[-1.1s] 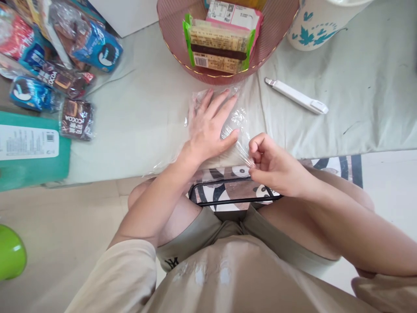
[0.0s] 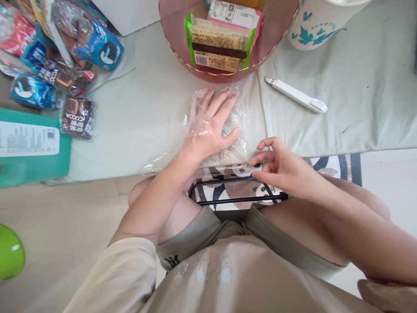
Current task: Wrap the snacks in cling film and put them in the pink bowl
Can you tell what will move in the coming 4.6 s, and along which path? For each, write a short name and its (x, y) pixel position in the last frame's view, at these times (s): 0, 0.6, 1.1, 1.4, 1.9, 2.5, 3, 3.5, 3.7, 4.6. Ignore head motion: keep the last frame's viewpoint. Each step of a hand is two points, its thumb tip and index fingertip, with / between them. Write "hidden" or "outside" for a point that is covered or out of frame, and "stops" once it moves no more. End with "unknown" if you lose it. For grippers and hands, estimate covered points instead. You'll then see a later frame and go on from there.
right hand: (251, 173)/(257, 155) (240, 177)/(244, 175) (241, 181)/(261, 176) (242, 183)/(257, 174) (242, 184)/(254, 169) (249, 186)/(255, 171) (260, 178)/(270, 168) (259, 167)/(253, 160) (250, 173)/(244, 161) (258, 160)/(258, 167)

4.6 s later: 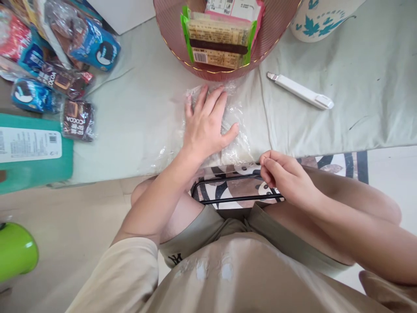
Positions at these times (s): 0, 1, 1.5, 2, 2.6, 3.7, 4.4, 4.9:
clear cling film sheet: (207, 134) (207, 134) (208, 134) (210, 132) (209, 132) (200, 136) (229, 130) (264, 138)
left hand: (237, 127)/(234, 94) (237, 127)/(235, 93) (237, 127)/(233, 94) (236, 128)/(233, 96) (236, 127)/(234, 96) (250, 157)/(253, 102) (195, 105)/(179, 95) (210, 113)/(203, 98)
right hand: (260, 160)/(261, 167) (259, 159)/(261, 163) (245, 162)/(248, 167) (248, 169)/(255, 166) (245, 168)/(254, 165) (245, 114)/(256, 110) (292, 108)/(312, 110) (325, 133)/(313, 129)

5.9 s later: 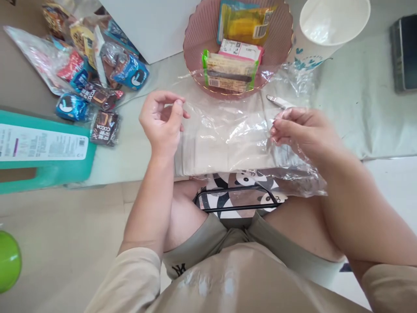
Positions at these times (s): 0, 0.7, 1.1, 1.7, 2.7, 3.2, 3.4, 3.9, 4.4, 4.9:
clear cling film sheet: (244, 130) (236, 132) (234, 130) (244, 136) (242, 136) (232, 137) (233, 135) (231, 114) (229, 108) (230, 108)
left hand: (182, 96)/(174, 97) (202, 116)/(198, 114) (198, 116)/(191, 115) (199, 116)/(189, 114) (184, 108)/(177, 104) (196, 114)/(191, 121) (183, 112)/(176, 121) (200, 104)/(192, 108) (196, 109)/(190, 109) (197, 114)/(192, 108)
right hand: (264, 124)/(275, 124) (286, 116)/(276, 110) (282, 116)/(278, 104) (301, 104)/(300, 116) (295, 116)/(283, 115) (279, 115)/(275, 124) (284, 112)/(277, 119) (280, 120)/(274, 126) (272, 123)/(274, 120) (276, 119)/(280, 112)

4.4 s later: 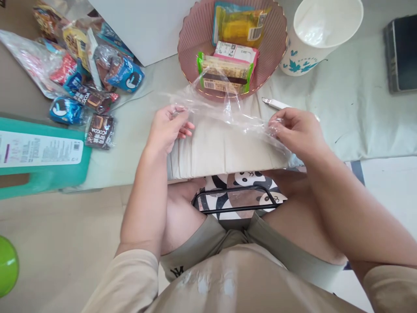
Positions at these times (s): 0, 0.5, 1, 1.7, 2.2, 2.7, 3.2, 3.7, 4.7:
clear cling film sheet: (225, 111) (226, 111) (231, 103) (210, 146) (220, 123) (231, 127) (243, 140) (219, 126) (243, 133)
left hand: (192, 112)/(186, 112) (193, 118)/(188, 111) (196, 122)/(190, 120) (180, 108)/(168, 107) unknown
right hand: (268, 126)/(270, 122) (272, 122)/(275, 114) (275, 119)/(277, 111) (246, 184)/(253, 182) (235, 192)/(246, 185) (226, 193)/(234, 181) (224, 186)/(222, 171) (280, 123)/(265, 126) (249, 123)/(250, 131)

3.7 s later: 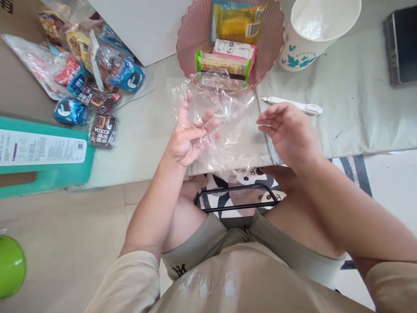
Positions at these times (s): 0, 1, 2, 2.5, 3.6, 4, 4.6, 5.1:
clear cling film sheet: (218, 122) (242, 128) (242, 123) (242, 135) (232, 132) (237, 125) (243, 127) (230, 125)
left hand: (208, 132)/(196, 98) (227, 119)/(215, 126) (225, 134)/(222, 128) (216, 140)/(221, 139) (219, 128)/(211, 108) (230, 127)/(224, 121) (211, 117)/(207, 120) (217, 124)/(202, 116)
right hand: (278, 116)/(264, 121) (248, 118)/(249, 127) (248, 130)/(249, 134) (259, 134)/(257, 140) (244, 127)/(253, 124) (244, 125)/(255, 125) (263, 113)/(266, 116) (245, 132)/(257, 118)

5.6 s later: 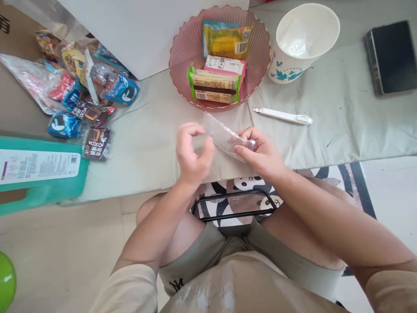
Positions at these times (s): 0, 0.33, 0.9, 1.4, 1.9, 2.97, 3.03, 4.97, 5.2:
clear cling film sheet: (227, 139) (228, 145) (227, 142) (238, 142) (240, 143) outside outside hidden hidden
brown cocoa snack packet: (97, 143) (97, 143) (97, 143) (97, 143) (97, 143) (97, 143) (97, 143) (97, 143) (51, 162)
brown cocoa snack packet with red end: (93, 113) (93, 113) (93, 113) (93, 113) (93, 113) (93, 113) (93, 113) (93, 113) (96, 126)
left hand: (210, 134)/(201, 134) (229, 139)/(229, 126) (229, 139)/(233, 126) (240, 143)/(233, 131) (232, 126)/(232, 132) outside outside unknown
right hand: (230, 149)/(243, 146) (227, 153)/(230, 148) (229, 148)/(240, 126) (240, 139)/(249, 131) (246, 129)/(246, 135) (352, 56)/(350, 62) (356, 54)/(352, 62) (110, 158)/(80, 145) (112, 161)/(103, 144)

